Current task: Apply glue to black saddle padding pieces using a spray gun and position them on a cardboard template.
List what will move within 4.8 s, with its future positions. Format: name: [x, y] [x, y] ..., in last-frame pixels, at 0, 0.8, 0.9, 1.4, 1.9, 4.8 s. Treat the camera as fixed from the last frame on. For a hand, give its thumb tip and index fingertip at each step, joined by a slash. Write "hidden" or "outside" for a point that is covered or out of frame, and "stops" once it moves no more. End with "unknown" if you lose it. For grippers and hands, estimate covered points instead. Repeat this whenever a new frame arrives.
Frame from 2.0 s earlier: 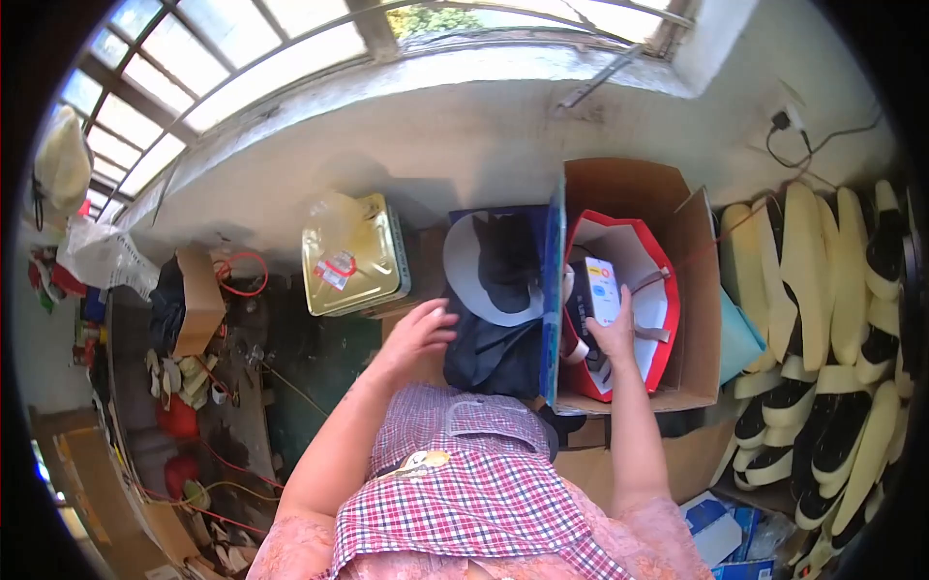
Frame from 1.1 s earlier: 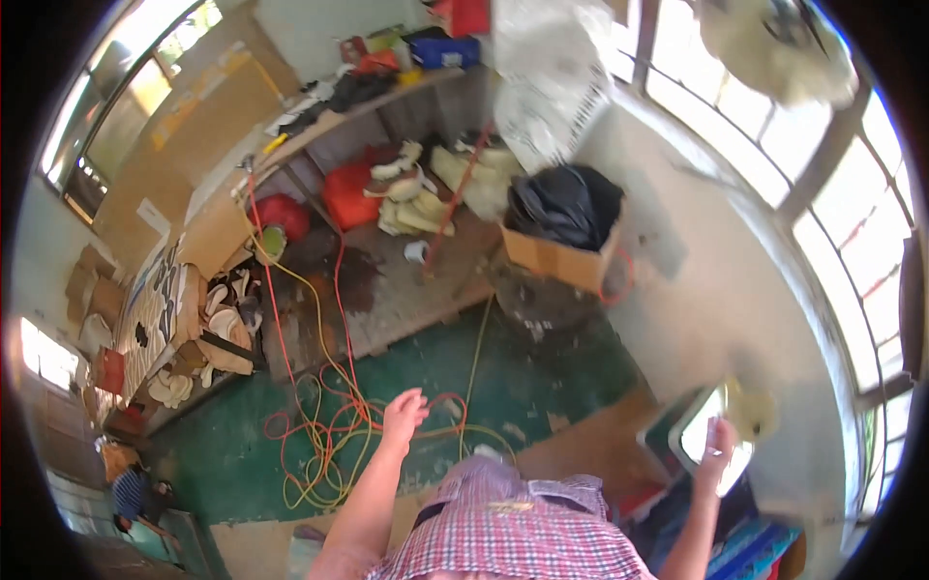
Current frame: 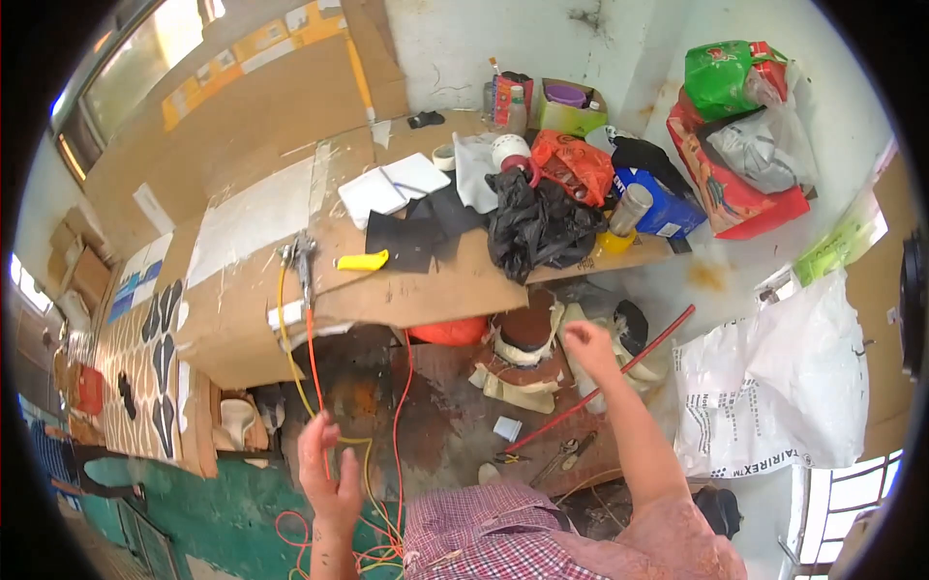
dark gray earbud case: hidden hidden hidden [468, 196] [410, 204] [391, 216]
left hand: [344, 453]/[325, 422] [392, 329]/[392, 322] [398, 317]/[399, 310] [462, 209]/[462, 207] [410, 216]/[397, 208] [384, 226]/[372, 217]
right hand: [567, 336]/[566, 330] [579, 204]/[593, 208] [580, 205]/[594, 208] [469, 198]/[465, 178] [422, 215]/[418, 185] [445, 83]/[442, 72]

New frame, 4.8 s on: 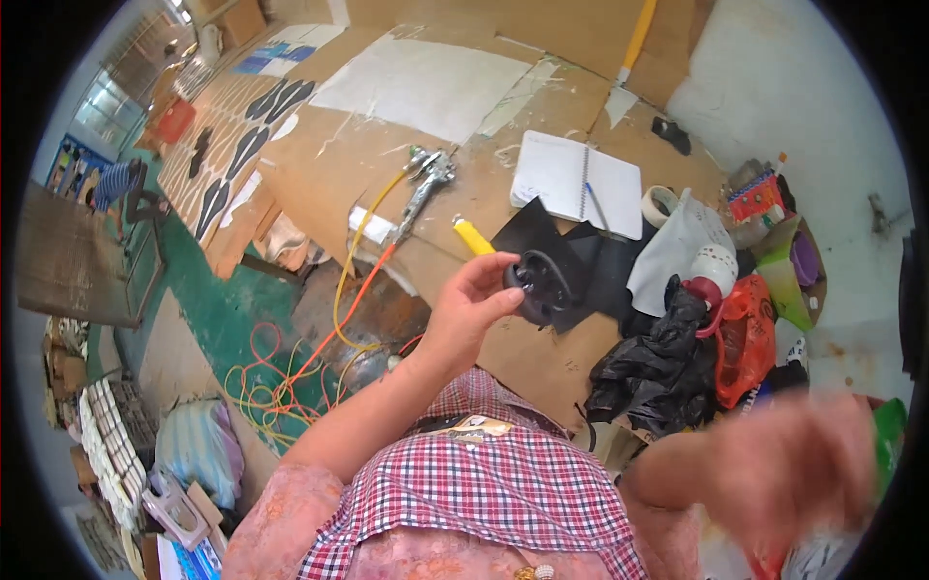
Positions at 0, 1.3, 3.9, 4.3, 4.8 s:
dark gray earbud case: [537, 284] [495, 292] hidden hidden hidden
black plastic bag: [656, 365] [656, 365] [658, 337] [643, 334] [675, 326]
left hand: [518, 294]/[517, 259] [464, 292]/[462, 262] [357, 359]/[356, 357] [346, 395]/[346, 393] [368, 389]/[366, 390]
right hand: [761, 380]/[781, 365] [534, 496]/[525, 458] [658, 322]/[657, 309] [644, 301]/[646, 295] [672, 298]/[678, 297]

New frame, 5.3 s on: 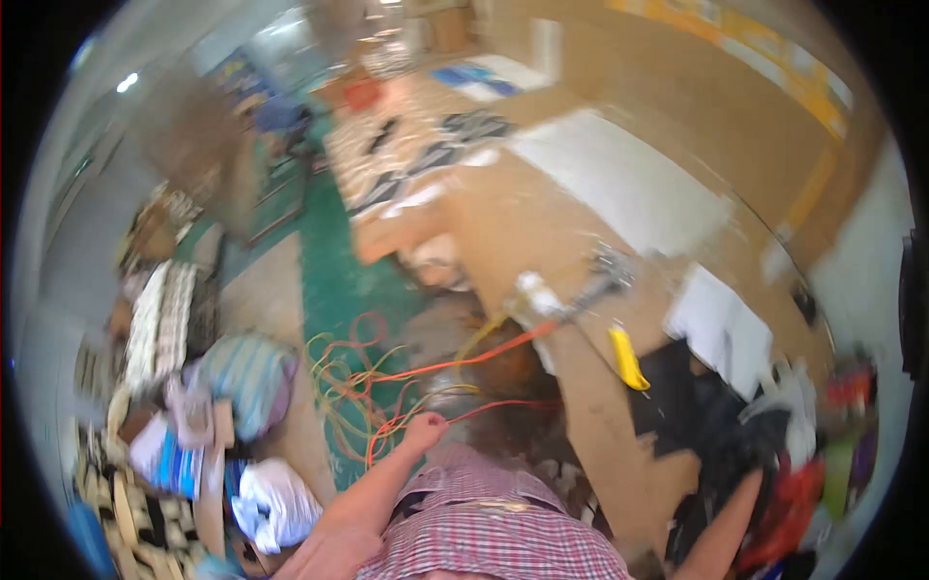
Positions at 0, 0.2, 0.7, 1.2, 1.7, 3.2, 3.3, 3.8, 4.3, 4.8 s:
black plastic bag: [721, 471] [705, 446] [708, 457] [739, 441] [744, 455] [768, 487] [745, 499] [742, 507] [765, 519] [748, 477]
left hand: [446, 426]/[443, 425] [609, 413]/[606, 400] [726, 487]/[726, 462] [757, 439]/[750, 441] [784, 393]/[781, 394] [776, 522]/[777, 516] [719, 567]/[718, 560] [709, 492]/[712, 485] [789, 501]/[795, 480] [774, 466]/[763, 483]
right hand: [743, 435]/[751, 433] [727, 427]/[734, 433] [733, 438]/[736, 443] [736, 419]/[738, 417] [716, 452]/[727, 445] [772, 566]/[770, 563] outside [747, 561]/[769, 565] [786, 544]/[795, 536] [758, 515]/[762, 511]

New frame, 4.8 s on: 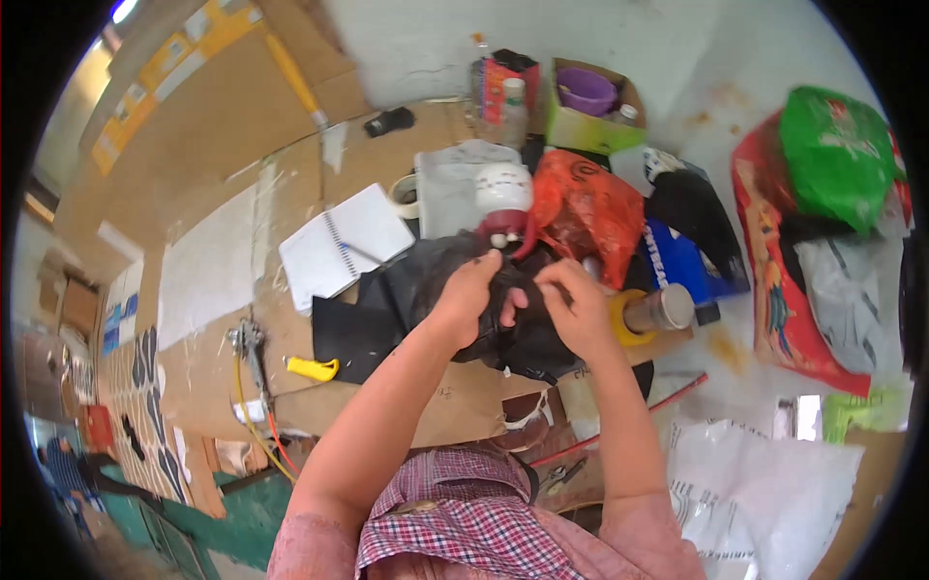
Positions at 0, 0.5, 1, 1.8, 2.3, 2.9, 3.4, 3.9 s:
black plastic bag: [486, 290] [486, 308] [505, 301] [438, 302] stops
metal spray gun: [250, 345] [250, 345] [250, 345] [250, 345] [263, 324] [281, 293] [228, 343] [223, 494]
left hand: [493, 251]/[512, 268] [499, 292]/[501, 279] [511, 286]/[500, 282] [322, 569]/[324, 567] outside outside unknown
right hand: [550, 287]/[546, 282] [534, 310]/[530, 302] [542, 277]/[527, 261] [358, 339]/[341, 325] [285, 346]/[293, 330] [296, 307]/[301, 297] [259, 359]/[260, 349] [248, 501]/[251, 496]

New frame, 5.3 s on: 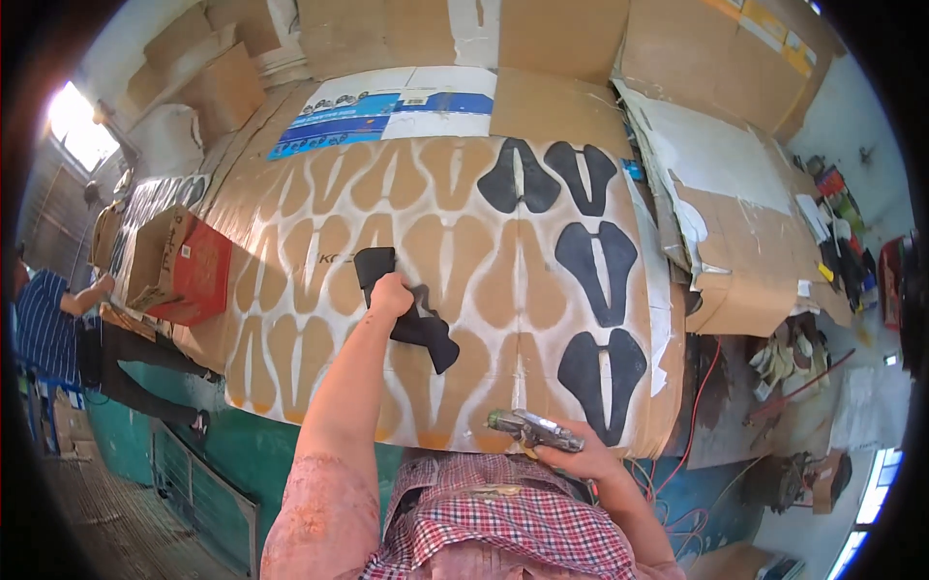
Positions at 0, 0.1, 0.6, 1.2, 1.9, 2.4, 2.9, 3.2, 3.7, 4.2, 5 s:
metal spray gun: [534, 431] [525, 424] [367, 420] [416, 392] [437, 373] [474, 382] [565, 301] [570, 297] [576, 301] [677, 431] [658, 409]
black saddle padding piece: [424, 331] [429, 328] [365, 378] [403, 348] [420, 323] [433, 341] [511, 288] [516, 282] [518, 284] [525, 274] [527, 278]
left hand: [410, 295]/[404, 277] [413, 300]/[415, 284] [369, 372]/[378, 349] [401, 339]/[411, 322] [422, 310]/[428, 306] [398, 285]/[402, 281] [519, 232]/[519, 230] [522, 233]/[520, 231] [519, 232]/[518, 226] [532, 333]/[539, 308] [538, 361]/[542, 331]
right hand: [537, 456]/[527, 430] [526, 449]/[520, 422] [399, 439]/[382, 403] [430, 423]/[418, 392] [449, 399]/[442, 367] [478, 407]/[472, 389] [558, 323]/[555, 320] [563, 319]/[560, 318] [569, 326]/[566, 323] [666, 483]/[691, 444] [631, 448]/[647, 396]

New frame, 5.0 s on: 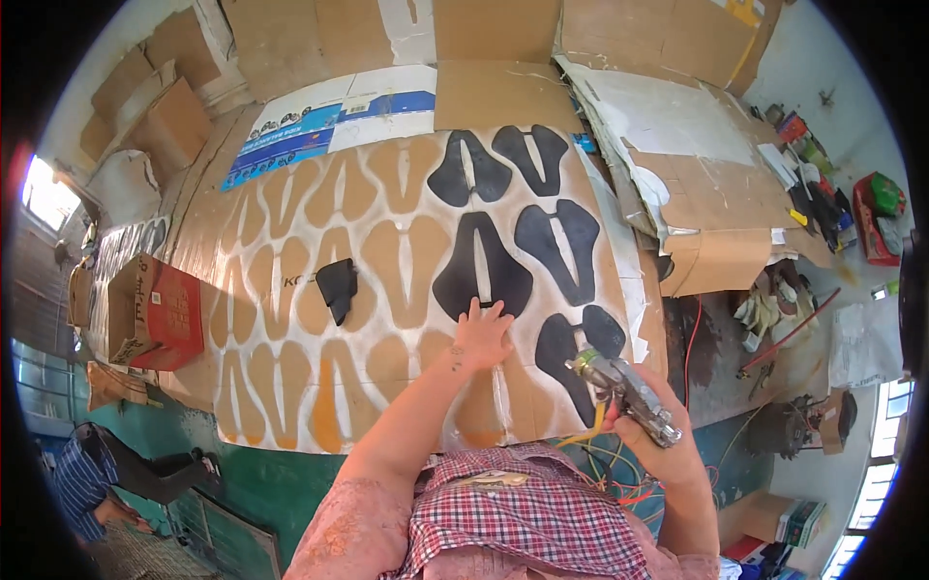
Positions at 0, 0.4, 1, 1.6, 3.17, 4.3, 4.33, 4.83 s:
metal spray gun: [627, 391] [651, 373] [659, 398] [658, 400] [683, 404] [696, 426] [698, 424] [697, 416]
left hand: [509, 349]/[508, 317] [509, 351]/[510, 320] [509, 350]/[510, 320] [514, 363]/[513, 330] [396, 493]/[399, 493] [406, 481]/[405, 481] [406, 480]/[405, 480] [405, 472]/[406, 472]
right hand: [612, 428]/[621, 373] [633, 404]/[643, 357] [647, 422]/[654, 375] [644, 431]/[652, 381] [665, 434]/[670, 386] [674, 461]/[684, 414] [677, 457]/[687, 412] [678, 444]/[690, 395]

